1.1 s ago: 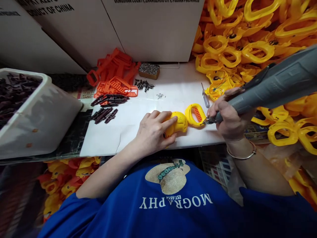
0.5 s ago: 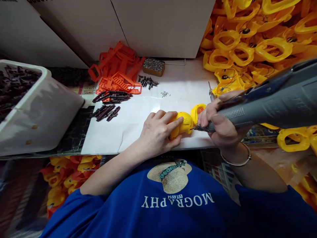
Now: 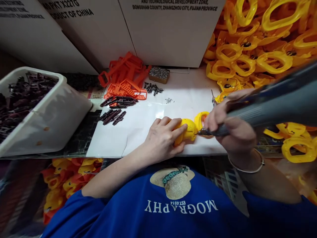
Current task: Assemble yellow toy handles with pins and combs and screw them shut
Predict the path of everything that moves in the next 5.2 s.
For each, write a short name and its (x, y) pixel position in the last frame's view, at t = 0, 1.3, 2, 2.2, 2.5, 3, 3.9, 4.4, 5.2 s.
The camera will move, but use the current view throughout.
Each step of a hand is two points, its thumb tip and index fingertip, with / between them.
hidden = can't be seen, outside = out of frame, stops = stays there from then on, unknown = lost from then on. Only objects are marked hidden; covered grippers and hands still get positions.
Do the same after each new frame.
grey electric screwdriver: hidden (245, 76) (230, 65) (218, 56) (200, 60) (199, 61) (208, 55) (240, 86) hidden
assembled yellow duck toy handle: (190, 130) (188, 132) (187, 133) (186, 133) (184, 131) (183, 132) (184, 130) (183, 141) (187, 131)
left hand: (183, 140)/(185, 127) (181, 138)/(178, 122) (183, 139)/(171, 124) (182, 140)/(170, 123) (182, 138)/(170, 122) (182, 139)/(170, 122) (184, 136)/(170, 123) (186, 148)/(182, 133) (193, 142)/(189, 127)

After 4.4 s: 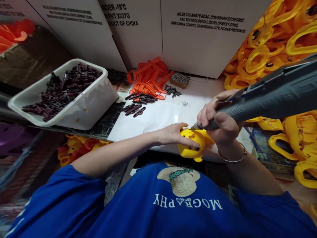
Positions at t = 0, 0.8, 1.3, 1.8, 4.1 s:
grey electric screwdriver: (265, 98) (298, 92) (251, 102) (267, 78) (275, 144)
assembled yellow duck toy handle: (197, 141) (202, 133) (201, 127) (196, 130) (199, 118)
left hand: (200, 148)/(195, 135) (207, 143)/(204, 131) (209, 143)/(205, 134) (207, 142)/(206, 134) (203, 130)/(200, 126)
right hand: (214, 114)/(220, 100) (221, 113)/(228, 95) (198, 114)/(207, 117) (207, 107)/(218, 92) (214, 139)/(229, 128)

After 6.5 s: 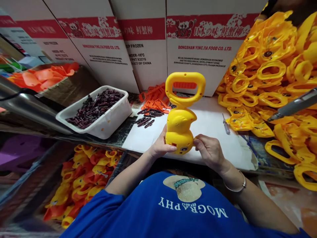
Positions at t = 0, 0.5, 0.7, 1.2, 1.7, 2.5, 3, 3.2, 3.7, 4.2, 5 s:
assembled yellow duck toy handle: (182, 118) (193, 134) (195, 139) (194, 143) (196, 142) (214, 139) (207, 138) (215, 143) (226, 155) (222, 159) (216, 162)
left hand: (177, 150)/(179, 126) (171, 153)/(179, 130) (170, 153)/(182, 133) (172, 153)/(184, 134) (176, 154)/(177, 127) (204, 156)/(206, 115) (186, 117)/(189, 118) (192, 121)/(195, 123) (206, 141)/(205, 140) (194, 137)/(200, 141) (194, 150)/(193, 148)
right hand: (193, 139)/(194, 149) (233, 142)/(258, 112) (217, 143)/(224, 120) (211, 149)/(212, 140) (215, 152)/(217, 143) (230, 143)/(222, 143) (245, 148)/(229, 141) (238, 158)/(236, 150) (255, 172)/(250, 161) (255, 179)/(254, 169) unknown

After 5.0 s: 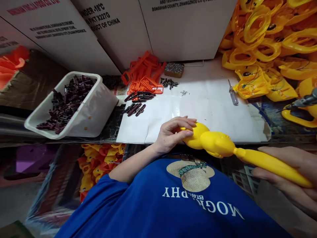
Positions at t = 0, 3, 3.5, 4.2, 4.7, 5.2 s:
yellow duck handle half shell: hidden hidden hidden (186, 123) (173, 124) (174, 127)
left hand: (193, 135)/(192, 132) (200, 136)/(196, 131) (196, 134)/(195, 131) (175, 113)/(166, 97) (141, 99)/(143, 100) (143, 111)/(142, 112)

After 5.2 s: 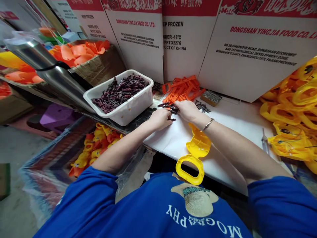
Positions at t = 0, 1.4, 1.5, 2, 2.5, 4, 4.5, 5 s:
yellow duck handle half shell: (197, 151) (197, 151) (197, 151) (197, 151) (197, 151) (207, 154) stops
dark purple plastic pin: (171, 120) (202, 135) (204, 132) (202, 127) (196, 134) (210, 152) (198, 126) (200, 122)
dark purple plastic pin: (173, 108) (222, 121) (218, 121) (217, 128) (216, 126) (211, 128) stops
left hand: (170, 122)/(169, 121) (220, 130)/(205, 127) (219, 128)/(204, 125) (216, 132)/(208, 130) (203, 136)/(202, 135) (213, 152)/(217, 151) (204, 122)/(203, 125) (205, 122)/(202, 123)
right hand: (178, 109)/(175, 108) (216, 124)/(220, 118) (222, 120)/(220, 115) (217, 128)/(211, 123) (218, 122)/(217, 124) (210, 129)/(209, 131) (212, 133)/(213, 126) (213, 133)/(212, 127)

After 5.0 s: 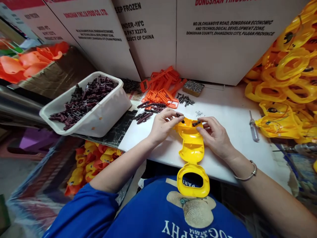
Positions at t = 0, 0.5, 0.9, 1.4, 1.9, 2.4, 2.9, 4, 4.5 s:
dark purple plastic pin: (180, 118) (183, 120) stops
dark purple plastic pin: (197, 124) (196, 123) (196, 123) (195, 124) (193, 125) (193, 124) (193, 122) (190, 122) (190, 122)
left hand: (185, 118)/(183, 119) (187, 121)/(187, 121) (186, 119)/(186, 120) (187, 123)/(188, 125) (188, 126)/(187, 126) (186, 126)/(185, 125) (188, 125)/(185, 124) (173, 99)/(171, 105) (169, 92)/(165, 91)
right hand: (198, 127)/(196, 121) (198, 128)/(196, 121) (197, 128)/(195, 121) (197, 129)/(194, 121) (196, 129)/(195, 118) (191, 122)/(191, 124) (193, 122)/(190, 123) (208, 120)/(204, 118) (206, 121)/(202, 120)

